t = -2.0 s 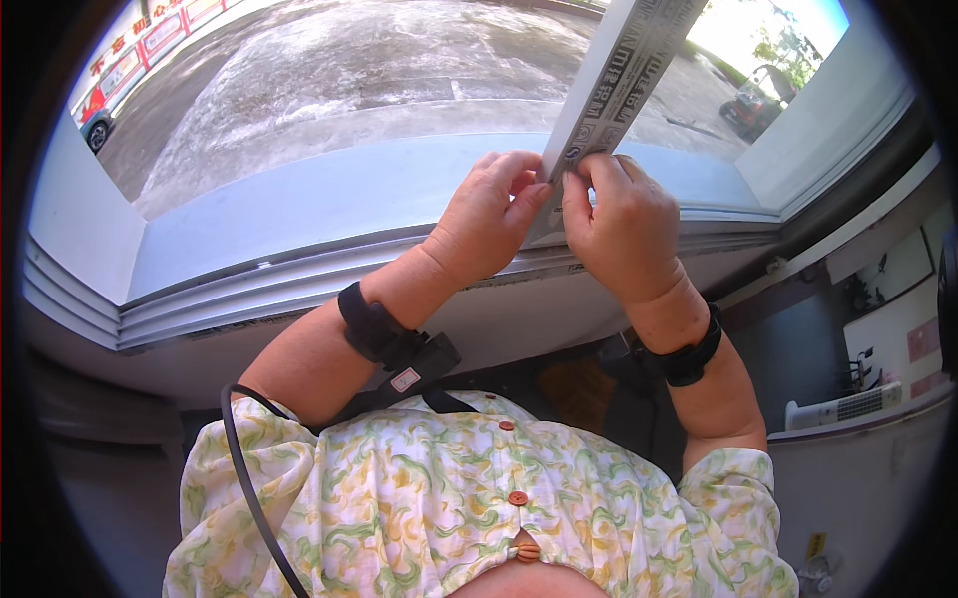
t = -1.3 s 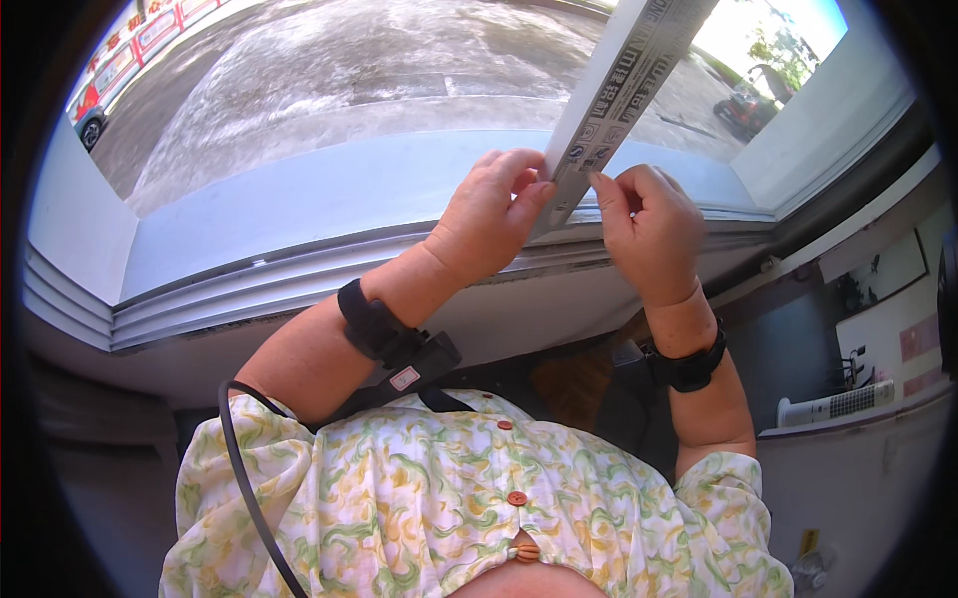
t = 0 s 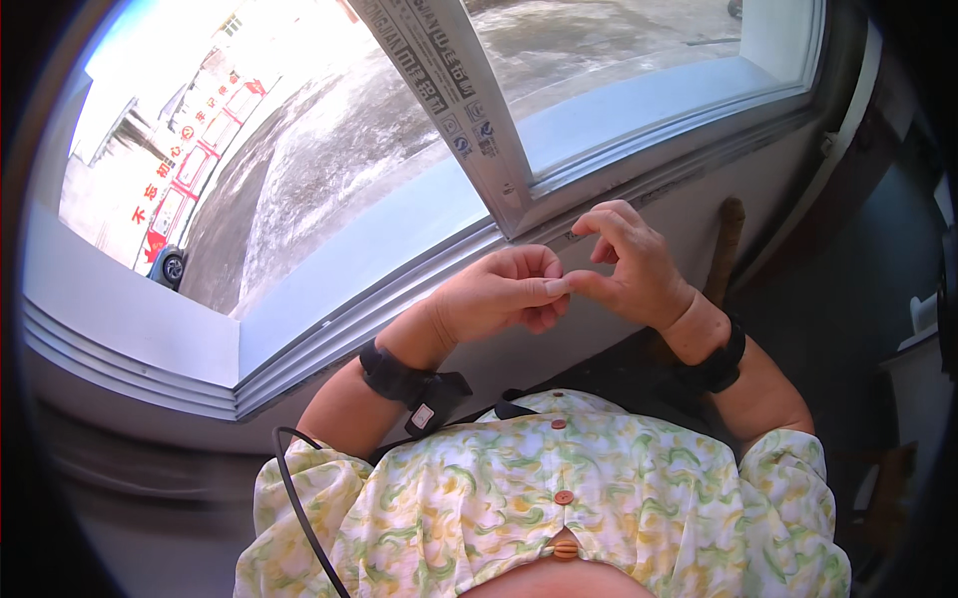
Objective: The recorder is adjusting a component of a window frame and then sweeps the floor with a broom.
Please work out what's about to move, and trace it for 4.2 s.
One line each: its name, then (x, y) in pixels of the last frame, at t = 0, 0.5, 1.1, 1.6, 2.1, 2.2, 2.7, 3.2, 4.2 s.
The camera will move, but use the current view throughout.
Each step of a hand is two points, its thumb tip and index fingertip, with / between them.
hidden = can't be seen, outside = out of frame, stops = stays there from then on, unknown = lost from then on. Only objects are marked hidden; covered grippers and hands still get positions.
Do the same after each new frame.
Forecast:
left hand: (559, 274)/(556, 283) (541, 320)/(532, 327) (532, 326)/(529, 325) (546, 302)/(546, 304) (534, 219)/(535, 233) (541, 236)/(540, 246) (537, 273)/(536, 281) (498, 202)/(479, 191) (457, 240)/(451, 221)
right hand: (559, 283)/(583, 223) (562, 217)/(576, 188) (504, 154)/(504, 132) (513, 150)/(507, 144) (543, 181)/(553, 174) (533, 171)/(542, 166) (503, 153)/(530, 166) (646, 213)/(658, 233) (701, 307)/(704, 316)

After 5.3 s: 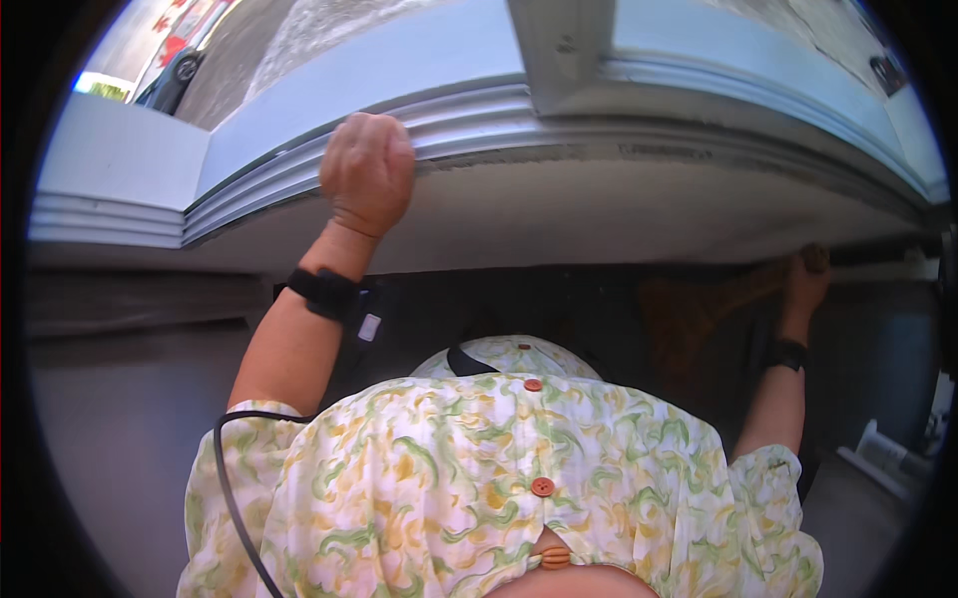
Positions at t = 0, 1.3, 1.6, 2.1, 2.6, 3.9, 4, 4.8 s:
straw hand broom: (718, 299) (628, 366) (574, 376) (503, 361) (732, 361) (805, 307) (807, 304) (815, 420)
left hand: (382, 132)/(383, 137) (378, 354)/(382, 353) (413, 388)/(415, 386) (406, 421)/(407, 419) (498, 354)/(495, 346) (526, 355)/(515, 357) (533, 357)/(522, 359) (584, 470)/(575, 475)
right hand: (792, 237)/(808, 237) (670, 403)/(675, 397) (705, 452)/(718, 394) (617, 348)/(602, 319) (747, 447)/(760, 414) (757, 353)/(764, 334) (755, 347)/(762, 329) (814, 439)/(816, 403)

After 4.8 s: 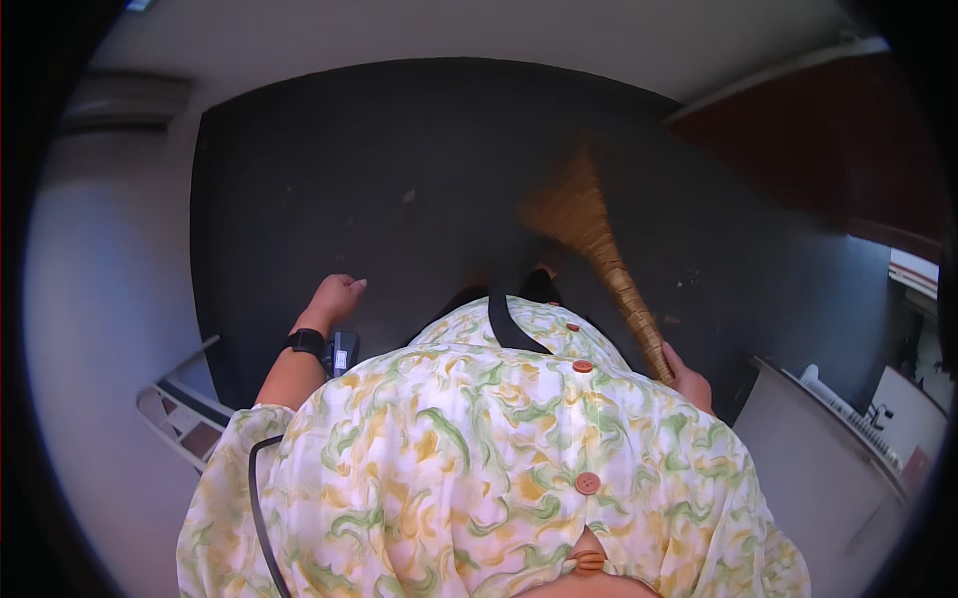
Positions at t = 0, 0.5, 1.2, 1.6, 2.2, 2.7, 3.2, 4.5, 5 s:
straw hand broom: (606, 262) (446, 276) (633, 295) (656, 329) (743, 330) (736, 290) (792, 303) (783, 309) (738, 361)
left hand: (362, 279)/(357, 287) (357, 361)/(356, 367) (386, 284)/(383, 285) (510, 296)/(501, 290) (560, 263)/(554, 257) (584, 223)/(573, 220) (586, 164)/(578, 164) (803, 184)/(798, 181) (822, 218)/(819, 215)
right hand: (653, 381)/(668, 338) (546, 303)/(531, 274) (656, 401)/(668, 370) (695, 412)/(704, 401) (725, 398)/(734, 392) (747, 363)/(751, 356) (780, 375)/(790, 369) (755, 386)/(745, 391) (727, 368)/(717, 367)

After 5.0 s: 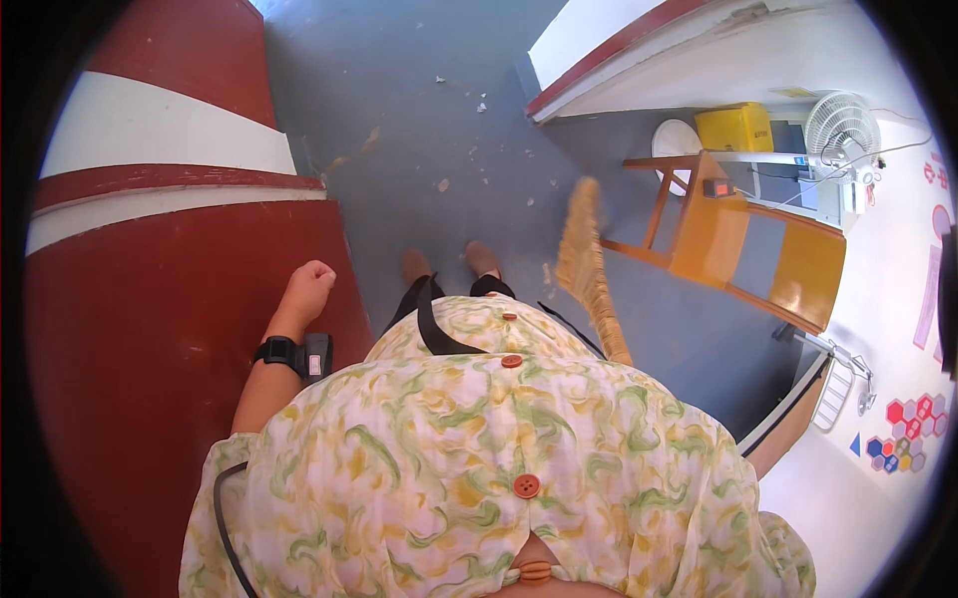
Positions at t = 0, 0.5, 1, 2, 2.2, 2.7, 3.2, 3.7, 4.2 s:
straw hand broom: (596, 292) (502, 230) (539, 168) (597, 286) (577, 283) (522, 179) (455, 90) (453, 152) (439, 37)
left hand: (331, 270)/(332, 274) (309, 297)/(309, 302) (314, 310)/(316, 314) (304, 213)/(302, 217) (308, 218)/(303, 222) (326, 219)/(324, 222) (320, 256)/(320, 258) (382, 275)/(384, 279) (393, 320)/(393, 323)
right hand: (625, 398)/(623, 391) (550, 319)/(546, 287) (566, 242)/(564, 216) (578, 401)/(603, 377) (545, 370)/(570, 347) (575, 313)/(586, 283) (570, 207)/(568, 176) (594, 126)/(590, 118) (565, 11)/(562, 2)

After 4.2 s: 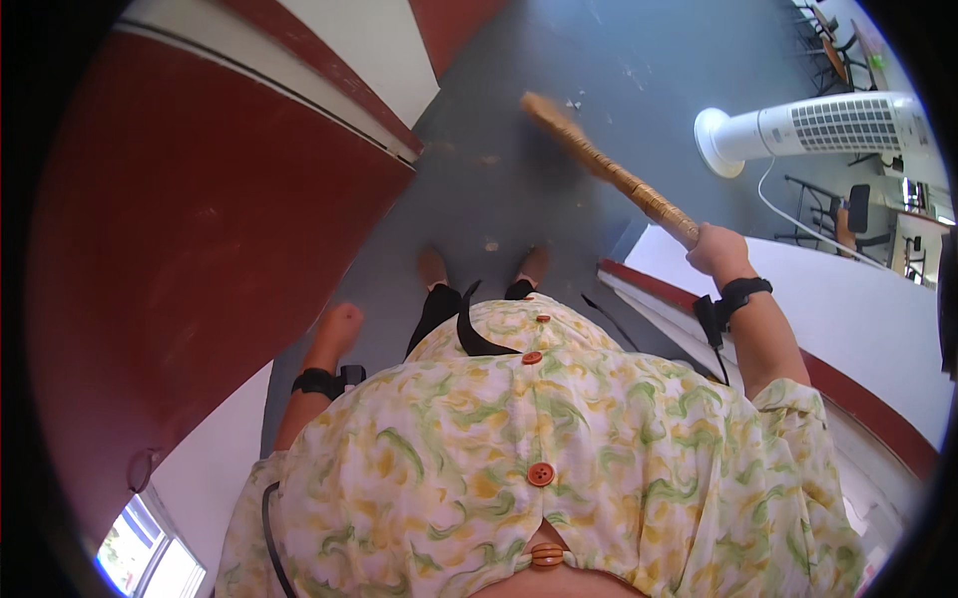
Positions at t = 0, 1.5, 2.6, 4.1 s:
straw hand broom: (602, 167) (546, 91) (641, 116) (702, 27)
left hand: (357, 309)/(356, 310) (381, 234)/(379, 239) (380, 162)/(379, 170) (502, 76)/(497, 83)
right hand: (696, 248)/(703, 239) (625, 129)/(640, 132) (643, 130)/(645, 146) (750, 100)/(745, 92)

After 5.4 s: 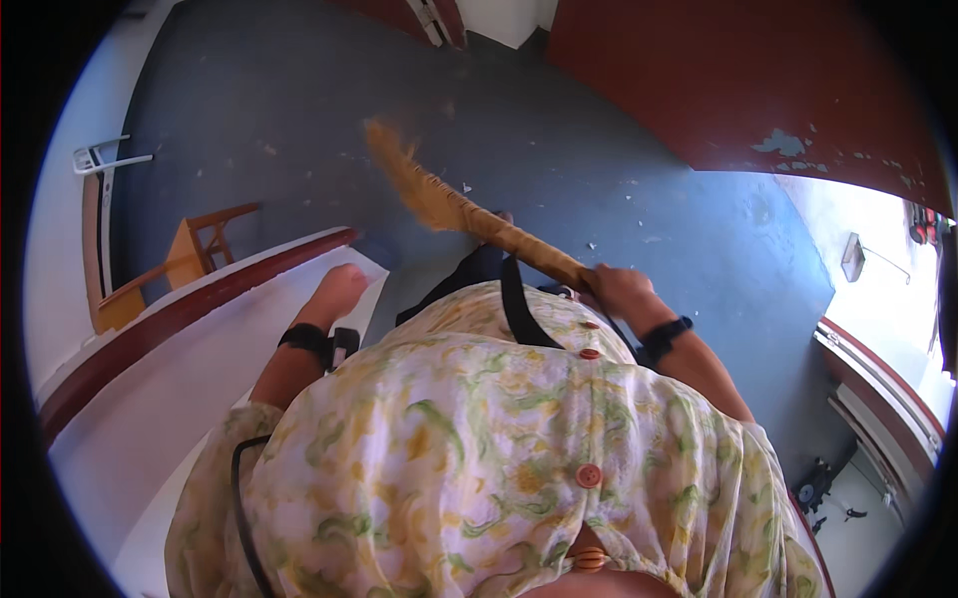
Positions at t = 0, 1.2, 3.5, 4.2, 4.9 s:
straw hand broom: (472, 218) (621, 319) (719, 301) (721, 335) (632, 359)
left hand: (367, 275)/(360, 282) (446, 248)/(443, 250) (660, 180)/(652, 175) (709, 177)/(700, 170) (719, 139)/(712, 134)
right hand: (584, 289)/(595, 274) (650, 428)/(657, 425) (667, 391)/(664, 386) (655, 426)/(658, 422) (549, 377)/(532, 390)

